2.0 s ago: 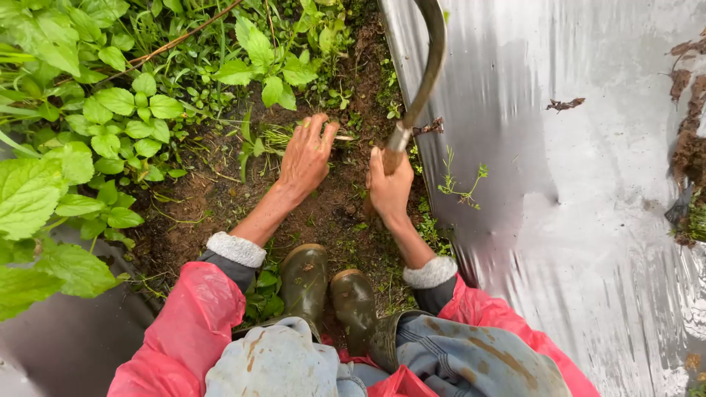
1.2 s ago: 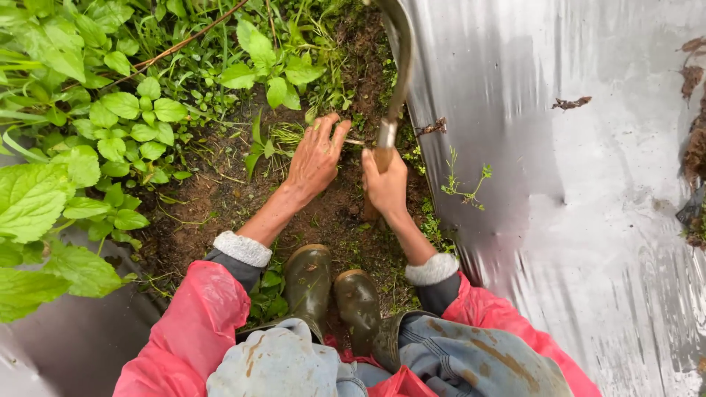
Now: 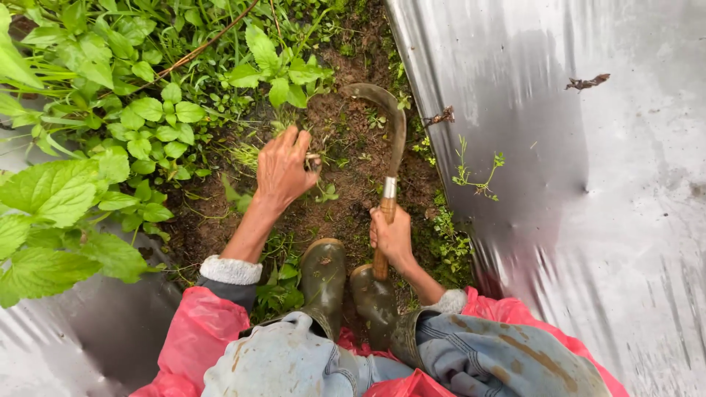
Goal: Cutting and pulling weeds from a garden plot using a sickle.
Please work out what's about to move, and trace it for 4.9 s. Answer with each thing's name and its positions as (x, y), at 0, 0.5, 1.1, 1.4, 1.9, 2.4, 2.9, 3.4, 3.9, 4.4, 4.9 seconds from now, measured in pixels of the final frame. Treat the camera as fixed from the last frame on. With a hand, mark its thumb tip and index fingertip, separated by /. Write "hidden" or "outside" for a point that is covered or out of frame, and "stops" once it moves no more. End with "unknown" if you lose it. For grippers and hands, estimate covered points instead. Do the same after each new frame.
sickle with wooden handle: (392, 180) (373, 163) (365, 181) (357, 165) (328, 145) (324, 176) (302, 208) (294, 219) (319, 180) (303, 206) (296, 236)
bunch of pulled weeds: (254, 158) (259, 154) (248, 149) (235, 162) (198, 128) (191, 217) (189, 262) (188, 274) (197, 285) (194, 293) (196, 304)
small weed with pointed leaves: (278, 72) (278, 72) (278, 72) (278, 72) (203, 121) hidden hidden hidden hidden hidden hidden
left hand: (305, 159)/(303, 138) (322, 163)/(311, 138) (312, 168)/(304, 129) (277, 159)/(286, 146) (237, 119)/(240, 83) (212, 215)/(211, 191) (232, 265)/(220, 219) (215, 270)/(214, 233) (226, 278)/(222, 240) (223, 295)/(224, 255) (233, 304)/(221, 266)
right hand: (372, 210)/(374, 216) (353, 195)/(358, 201) (368, 207)/(357, 218) (357, 197)/(345, 207) (329, 176)/(323, 195) (325, 208)/(320, 219) (319, 229)/(316, 245) (314, 246)/(324, 261) (322, 219)/(323, 238) (310, 238)/(312, 252) (306, 267)/(315, 281)

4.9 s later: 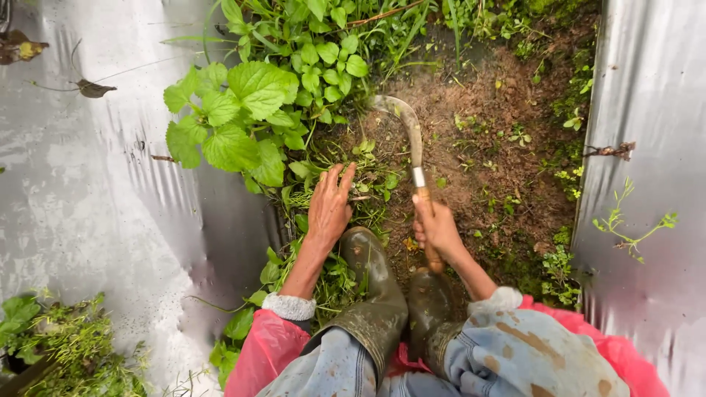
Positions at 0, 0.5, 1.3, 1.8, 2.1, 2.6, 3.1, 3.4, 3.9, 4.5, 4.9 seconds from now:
sickle with wooden handle: (418, 170) (424, 167) (427, 163) (460, 125) (412, 158) (432, 134) (405, 141) (433, 129) (391, 152) (463, 118) (465, 116)
left hand: (339, 205)/(350, 164) (332, 205)/(346, 170) (328, 199)/(339, 170) (330, 201)/(339, 173) stops
right hand: (414, 201)/(416, 218) (422, 201)/(419, 218) (417, 195)/(415, 213) (428, 157)/(421, 174) (403, 190)/(402, 208) (408, 168)/(404, 188) (399, 166)/(398, 185) (413, 162)/(409, 184) (392, 186)/(393, 198) (442, 150)/(426, 166) (447, 144)/(429, 162)

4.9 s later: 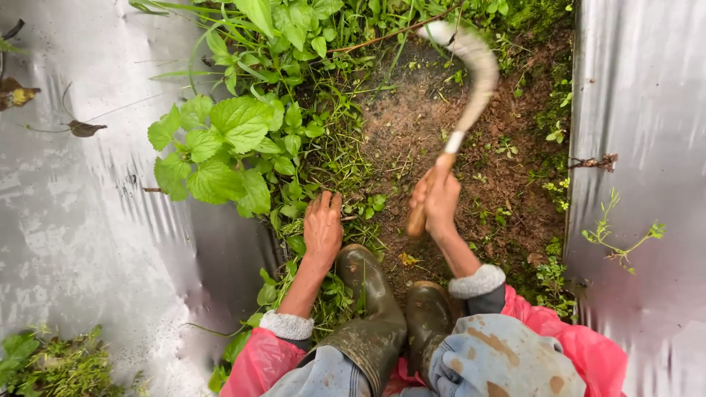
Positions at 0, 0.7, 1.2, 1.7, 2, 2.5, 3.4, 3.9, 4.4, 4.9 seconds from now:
sickle with wooden handle: (457, 136) (399, 155) (420, 133) (424, 119) (403, 134) (399, 119) (367, 146) (371, 146) (383, 133) (397, 129)
right hand: (440, 162)/(424, 179) (395, 182)/(391, 202) (414, 160)/(402, 181) (410, 150)/(399, 164) (396, 164)/(388, 182) (390, 149)/(384, 169) (368, 169)/(371, 194) (372, 175)/(376, 195) (381, 162)/(382, 183) (393, 157)/(391, 179)

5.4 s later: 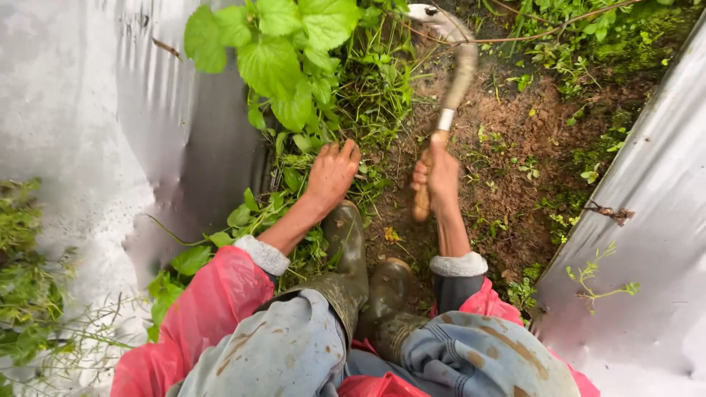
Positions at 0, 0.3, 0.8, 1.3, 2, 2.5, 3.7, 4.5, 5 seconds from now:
sickle with wooden handle: (448, 112) (427, 162) (413, 191) (448, 175) (396, 177) (400, 148) (392, 132) (387, 118) (377, 115)
bunch of pulled weeds: (329, 157) (334, 157) (356, 184) (332, 187) (276, 234) (268, 227) (259, 224) (262, 242) (269, 238)
large broad-leaved weed: (281, 33) (281, 33) (281, 33) (281, 33) (281, 33) (281, 33) (199, 178) (190, 203) (190, 203)
left hand: (340, 166)/(350, 148) (340, 165)/(356, 151) (382, 137)/(439, 67) (344, 183)/(376, 149) (277, 231)/(275, 187) (285, 213)/(305, 177) (291, 195)/(278, 132) (288, 201)/(279, 150) (315, 211)/(296, 154)
right hand: (437, 144)/(425, 164) (424, 188)/(416, 210) (410, 217)/(407, 236) (434, 201)/(420, 218) (395, 202)/(387, 228) (389, 174)/(381, 195) (368, 175)/(365, 199) (376, 144)/(370, 165) (366, 142)/(364, 163)

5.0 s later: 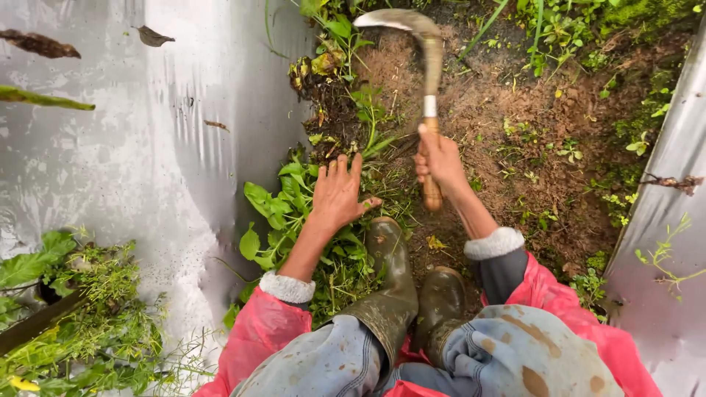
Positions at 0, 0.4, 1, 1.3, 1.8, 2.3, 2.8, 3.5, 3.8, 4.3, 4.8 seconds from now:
sickle with wooden handle: (430, 101) (439, 122) (429, 148) (445, 155) (474, 155) (539, 139) (605, 143) (610, 130) (617, 84) (611, 101) (663, 60)
bunch of pulled weeds: (340, 237) (342, 240) (342, 252) (348, 256) (378, 252) (378, 252) (378, 252) hidden hidden hidden hidden
small tuft of green weeds: hidden hidden hidden hidden hidden hidden hidden hidden outside outside (571, 1)
left hand: (379, 205)/(355, 154) (375, 195)/(358, 152) (365, 212)/(343, 179) (362, 228)/(343, 194) (412, 228)/(375, 170) (367, 184)/(362, 160) (460, 139)/(437, 99) outside outside (568, 7)/outside (576, 7)/(586, 1)
right hand: (423, 131)/(422, 152) (429, 156)/(429, 178) (428, 181)/(426, 196) (441, 181)/(438, 202) (469, 181)/(467, 200) (531, 170)/(514, 188) (569, 172)/(566, 183) (566, 153)/(565, 164) (580, 106)/(571, 123) (581, 116)/(564, 134) (632, 83)/(610, 99)

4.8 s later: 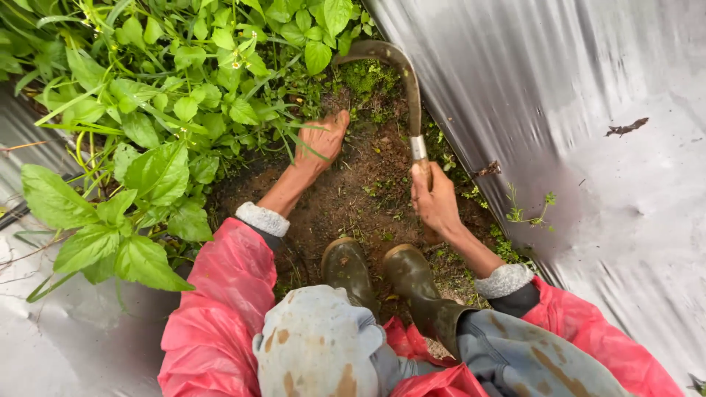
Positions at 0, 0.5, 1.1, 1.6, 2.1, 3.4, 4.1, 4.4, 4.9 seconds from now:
sickle with wooden handle: (417, 140) (384, 170) (373, 154) (391, 172) (383, 156) (353, 138) (343, 163) (328, 178) (344, 160)
small tuft of green weeds: (331, 119) (295, 157) (317, 164) (318, 164) (314, 164) (309, 179) (279, 223) (286, 225) (287, 235)
left hand: (338, 122)/(341, 111) (285, 166)/(296, 145) (324, 170)/(311, 170) (312, 176)/(311, 169) (304, 180)/(305, 158) (300, 189)/(316, 174) (270, 243)/(265, 219) (272, 242)/(272, 224) (281, 255)/(277, 236)
right hand: (413, 169)/(411, 179) (381, 196)/(381, 208) (372, 180)/(372, 193) (385, 198)/(384, 210) (380, 181)/(379, 198) (354, 168)/(347, 181) (348, 187)/(347, 206) (339, 199)/(340, 216) (347, 182)/(343, 200)

